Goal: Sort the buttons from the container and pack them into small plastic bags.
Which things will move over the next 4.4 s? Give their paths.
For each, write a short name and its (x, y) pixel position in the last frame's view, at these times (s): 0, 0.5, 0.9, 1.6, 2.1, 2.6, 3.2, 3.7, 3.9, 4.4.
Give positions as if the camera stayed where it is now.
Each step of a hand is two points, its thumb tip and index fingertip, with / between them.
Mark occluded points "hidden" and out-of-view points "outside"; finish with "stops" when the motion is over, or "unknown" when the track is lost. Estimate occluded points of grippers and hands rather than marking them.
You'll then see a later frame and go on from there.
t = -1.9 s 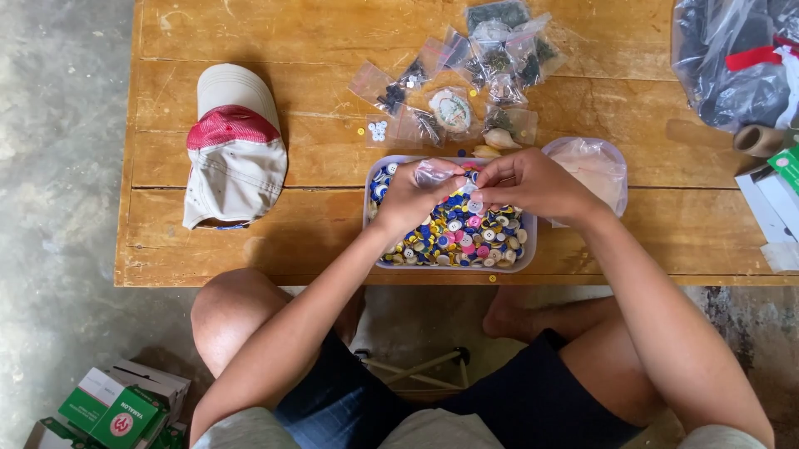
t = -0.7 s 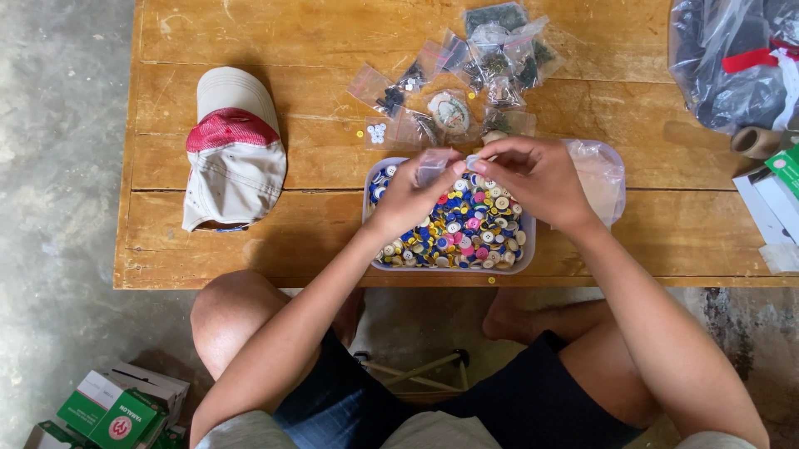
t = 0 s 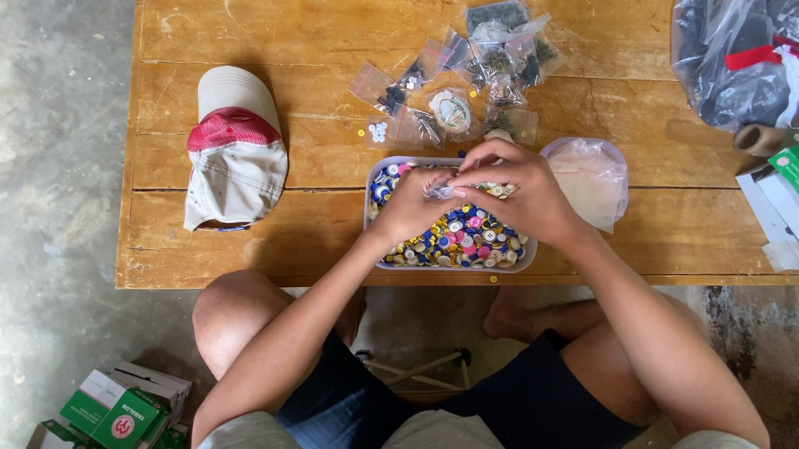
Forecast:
small clear zip bag: (441, 188) (460, 153) (453, 167) (431, 155) (434, 149) (432, 163) (433, 164) (412, 158) (410, 154) (423, 154)
left hand: (472, 197)/(464, 201) (470, 179)/(460, 169) (458, 189)/(456, 148) (423, 141)/(443, 151) (427, 139)/(446, 149) (408, 124)/(469, 139) (441, 138)/(456, 129) (402, 122)/(433, 126) (397, 117)/(429, 125) (440, 138)/(428, 118)
right hand: (455, 190)/(448, 181) (495, 145)/(494, 149) (469, 153)/(463, 151) (471, 226)/(469, 223) (452, 242)/(441, 238) (451, 260)/(442, 264) (427, 232)/(424, 215) (424, 208)/(412, 200) (402, 223)/(392, 226) (394, 229)/(395, 227)

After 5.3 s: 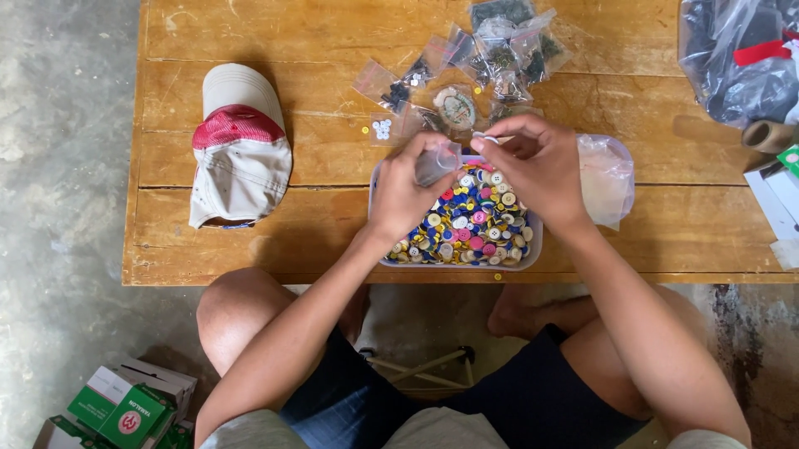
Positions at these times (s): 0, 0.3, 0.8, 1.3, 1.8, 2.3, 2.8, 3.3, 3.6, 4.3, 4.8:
small clear zip bag: (438, 162) (443, 173) (428, 159) (418, 151) (413, 149) (426, 145) (426, 133) (437, 158) (426, 154) (434, 182) (439, 184)
white button: (482, 137) (463, 162) hidden hidden hidden hidden hidden hidden hidden hidden hidden
left hand: (460, 175)/(449, 142) (469, 183)/(461, 151) (446, 159)/(437, 141) (422, 144)/(431, 139) (394, 119)/(424, 129) (432, 135)/(442, 132) (429, 141)/(439, 139) (445, 164)/(455, 150) (434, 169)/(445, 122) (439, 202)/(456, 168) (442, 196)/(448, 185)
right hand: (476, 145)/(486, 137) (457, 167)/(467, 156) (464, 155)/(465, 149) (475, 194)/(477, 179) (463, 192)/(456, 187) (479, 181)/(473, 176) (475, 199)/(470, 190) (480, 200)/(481, 191) (476, 203)/(478, 194) (478, 210)/(475, 204) (501, 216)/(498, 207)

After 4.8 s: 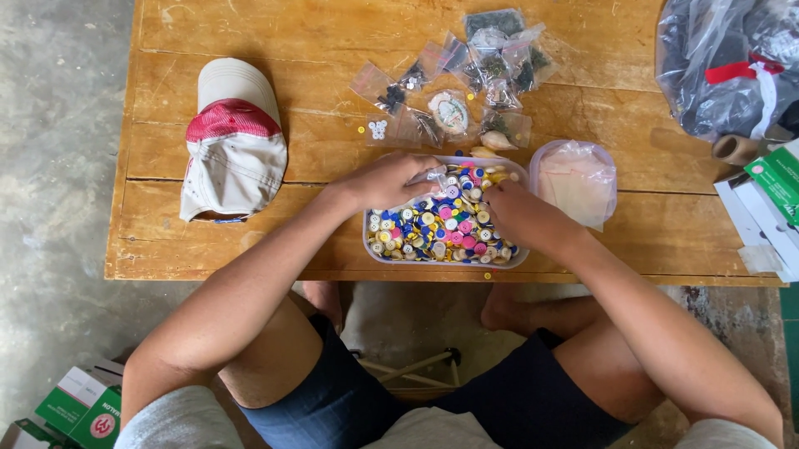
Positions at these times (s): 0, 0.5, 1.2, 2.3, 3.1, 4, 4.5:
white button: hidden hidden hidden hidden (468, 190) (466, 171) (458, 163)
left hand: (434, 190)/(440, 180) (433, 195)/(442, 183) (445, 194)/(443, 178) (438, 206)/(434, 188) (443, 210)/(446, 183) (440, 207)/(446, 182) (452, 188)/(458, 170)
right hand: (489, 213)/(487, 205) (470, 202)/(467, 199) (465, 229)/(460, 228) (451, 217)/(457, 208) (468, 199)/(461, 185) (478, 180)/(464, 176) (467, 171)/(458, 159)

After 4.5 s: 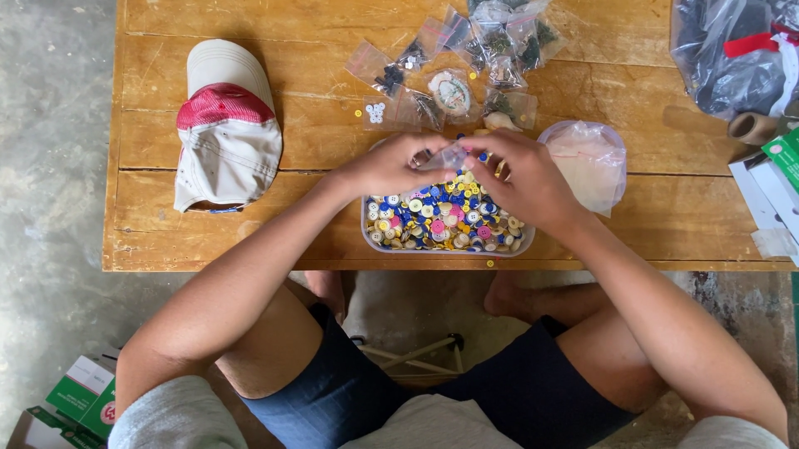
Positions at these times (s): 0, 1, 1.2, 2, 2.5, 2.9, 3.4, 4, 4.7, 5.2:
small clear zip bag: (443, 158) (425, 144) (427, 147) (430, 132) (431, 134) (434, 128) (435, 136) (423, 121) (416, 116) (417, 112)
left hand: (451, 176)/(457, 156) (444, 143)/(445, 131) (446, 157)/(444, 141) (445, 143)/(446, 121) (444, 141)/(446, 138) (439, 127)/(435, 133) (432, 120)/(442, 135) (436, 135)/(428, 129) (436, 123)/(431, 121) (435, 126)/(422, 115)
right hand: (466, 158)/(456, 145) (445, 219)/(446, 202) (447, 213)/(447, 208) (460, 177)/(456, 179) (450, 217)/(439, 213) (481, 198)/(467, 188) (482, 192)/(476, 186) (464, 201)/(457, 195) (402, 233)/(378, 213) (461, 212)/(449, 209)

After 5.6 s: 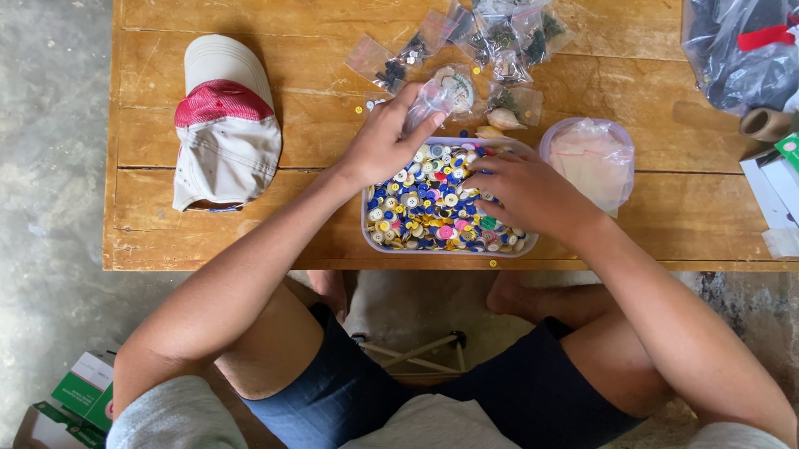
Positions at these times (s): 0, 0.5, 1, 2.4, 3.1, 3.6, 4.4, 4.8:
small clear zip bag: (431, 105) (430, 116) (433, 126) (424, 185) (443, 223) (427, 197) (442, 201) (440, 193)
left hand: (441, 117)/(437, 97) (454, 143)/(440, 91) (442, 145)/(448, 118) (433, 210)/(433, 185) (440, 241)/(450, 221) (435, 219)/(439, 204) (440, 210)/(454, 193) (433, 204)/(449, 187)
right hand: (477, 205)/(465, 190) (448, 237)/(425, 225) (455, 207)/(437, 195) (452, 203)/(439, 204) (493, 182)/(510, 176) (471, 195)/(471, 198) (504, 240)/(499, 228) (517, 204)/(502, 197)

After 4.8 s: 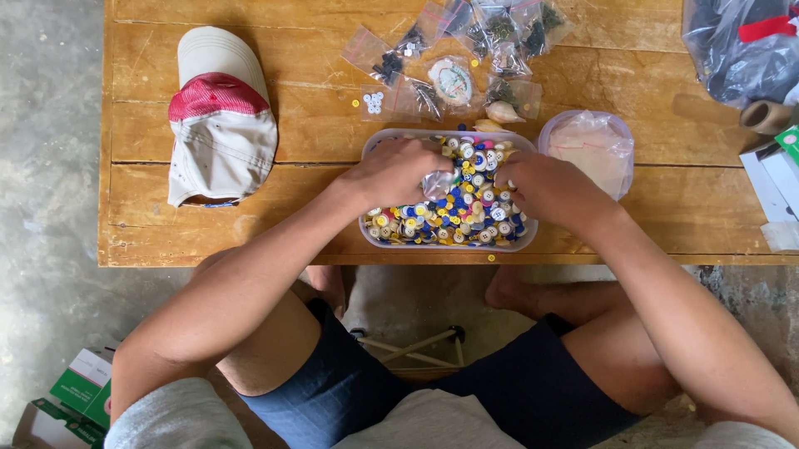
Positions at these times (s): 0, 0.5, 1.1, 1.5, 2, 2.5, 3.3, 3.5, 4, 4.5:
small clear zip bag: (437, 185) (443, 198) (432, 175) (433, 175) (434, 152) (428, 160) (424, 146) (421, 129) (435, 129) (449, 155)
white button: hidden hidden hidden hidden hidden hidden hidden hidden (459, 175) (476, 152)
left hand: (430, 196)/(447, 179) (432, 203)/(453, 194) (420, 186)/(445, 173) (432, 187)/(447, 173) (449, 169)/(444, 160) (452, 178)/(437, 175) (447, 154)/(449, 153) (446, 135)/(446, 138) (452, 135)/(448, 130) (461, 184)/(464, 145)
right hand: (514, 196)/(500, 188) (510, 202)/(503, 195) (489, 169)/(489, 151) (481, 174)/(484, 184) (463, 189)/(439, 181) (485, 170)/(480, 158) (442, 202)/(443, 192) (433, 211)/(431, 195) (459, 175)/(458, 165) (478, 163)/(476, 143)

